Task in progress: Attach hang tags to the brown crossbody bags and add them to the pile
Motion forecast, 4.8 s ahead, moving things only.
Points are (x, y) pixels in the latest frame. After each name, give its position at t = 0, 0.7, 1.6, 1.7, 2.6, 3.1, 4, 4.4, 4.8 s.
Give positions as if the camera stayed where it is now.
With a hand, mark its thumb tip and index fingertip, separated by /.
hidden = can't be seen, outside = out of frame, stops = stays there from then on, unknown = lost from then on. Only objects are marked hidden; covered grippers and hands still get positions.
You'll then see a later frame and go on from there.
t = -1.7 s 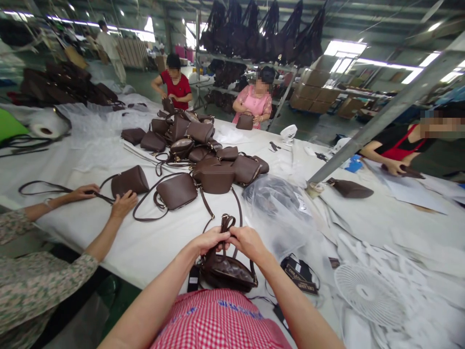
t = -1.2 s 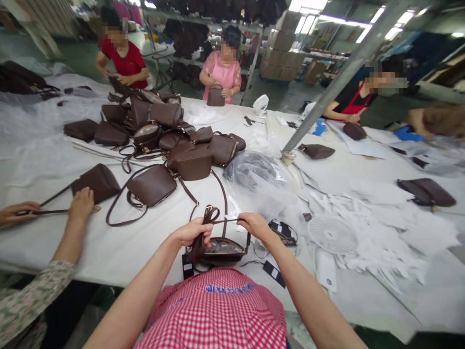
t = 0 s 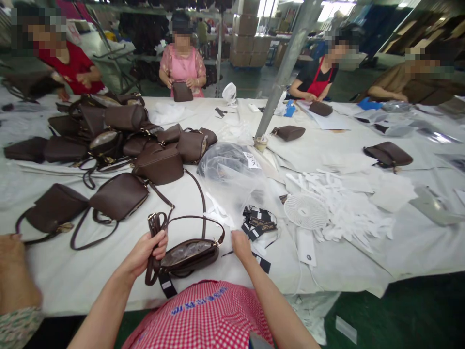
brown crossbody bag: (189, 258) (189, 256) (181, 270) stops
white paper strip: hidden (216, 214) (191, 234) (190, 239) (202, 261) (198, 266) (203, 264) (190, 254) (185, 245)
left hand: (168, 232)/(162, 241) (167, 233)/(159, 245) (183, 234)/(179, 234) (180, 235)/(177, 233) (189, 243)/(192, 241) (183, 255)/(183, 245) (178, 241)/(191, 235) (181, 241)/(189, 244) (178, 242)/(187, 244)
right hand: (235, 238)/(231, 234) (219, 218)/(220, 218) (187, 248)/(194, 247) (187, 269)/(196, 273) (182, 246)/(186, 243) (190, 229)/(197, 238) (189, 245)/(189, 244) (181, 257)/(188, 252) (182, 252)/(183, 247)

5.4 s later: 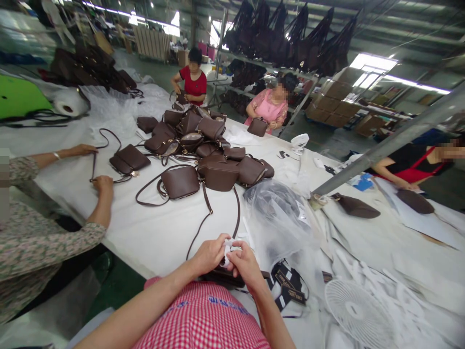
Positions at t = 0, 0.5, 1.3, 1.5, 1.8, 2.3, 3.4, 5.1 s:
brown crossbody bag: (224, 274) (224, 277) (226, 276) (228, 276) (226, 271) (223, 276) (220, 269) (223, 258)
left hand: (225, 247)/(231, 241) (226, 250)/(230, 243) (224, 250)/(230, 244) (224, 250)/(230, 244) (223, 250)/(226, 254) (227, 260)/(222, 263) (226, 272)/(230, 268) (224, 279)/(220, 285)
right hand: (226, 251)/(231, 247) (227, 249)/(231, 249) (234, 242)/(231, 245) (228, 247)/(226, 248) (239, 238)/(236, 243) (228, 240)/(223, 240) (227, 271)/(227, 274) unknown

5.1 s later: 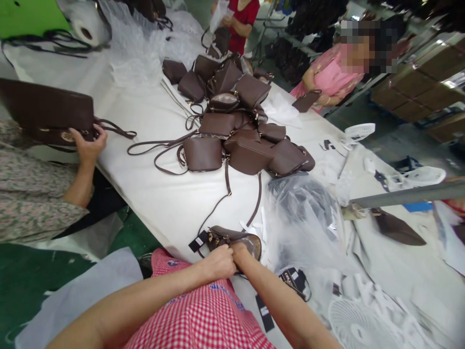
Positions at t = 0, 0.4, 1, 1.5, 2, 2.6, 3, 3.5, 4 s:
brown crossbody bag: (236, 244) (238, 250) (242, 252) (249, 254) (246, 249) (243, 247) (245, 254) (243, 253) (247, 261)
left hand: (234, 264)/(229, 269) (237, 256)/(233, 259) (250, 275)/(247, 265) (246, 235)/(249, 239) (255, 270)/(263, 269) (263, 275)/(255, 269) (258, 268)/(254, 272) (255, 257)/(254, 260) (235, 233)/(234, 238)

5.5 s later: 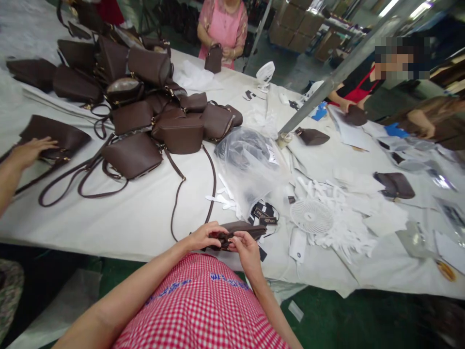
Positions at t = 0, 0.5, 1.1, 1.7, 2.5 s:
left hand: (224, 244)/(229, 234) (225, 234)/(230, 236) (221, 227)/(225, 228) (215, 239)/(220, 236) (218, 249)/(227, 227)
right hand: (233, 236)/(235, 235) (235, 232)/(239, 229) (230, 226)/(234, 218) (229, 228)/(232, 219) (226, 236)/(229, 237)

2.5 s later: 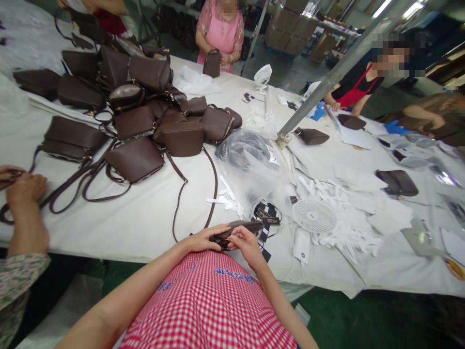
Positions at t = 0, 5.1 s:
brown crossbody bag: (180, 136) (198, 228)
right hand: (230, 237)/(233, 238) (228, 220)/(215, 208)

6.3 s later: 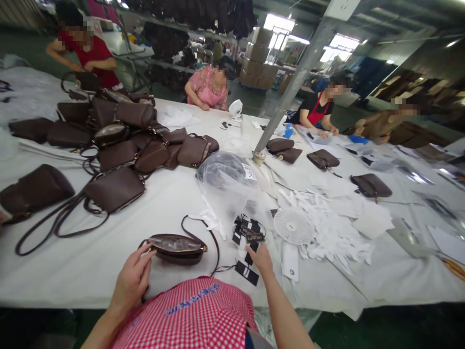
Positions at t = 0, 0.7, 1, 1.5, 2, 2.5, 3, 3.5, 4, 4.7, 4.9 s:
brown crossbody bag: (177, 248) (175, 248) (175, 248) (175, 248) (186, 250) (196, 253) (195, 258) (198, 257) (197, 256) (196, 257) (191, 256)
black hang tag with gold lettering: (251, 252) (245, 240) (226, 228) (156, 268) (143, 234) hidden hidden hidden hidden hidden hidden
left hand: (151, 262)/(158, 252) (206, 263)/(213, 238) (200, 259)/(201, 263) (157, 276)/(162, 278) unknown
right hand: (251, 247)/(257, 243) (249, 239)/(243, 218) (228, 229)/(228, 205) (160, 275)/(156, 251) (151, 229)/(155, 231) (151, 242)/(156, 246) (153, 242)/(157, 247) (153, 241)/(158, 244) (152, 243)/(153, 249) (154, 244)/(153, 250) (154, 242)/(150, 244)

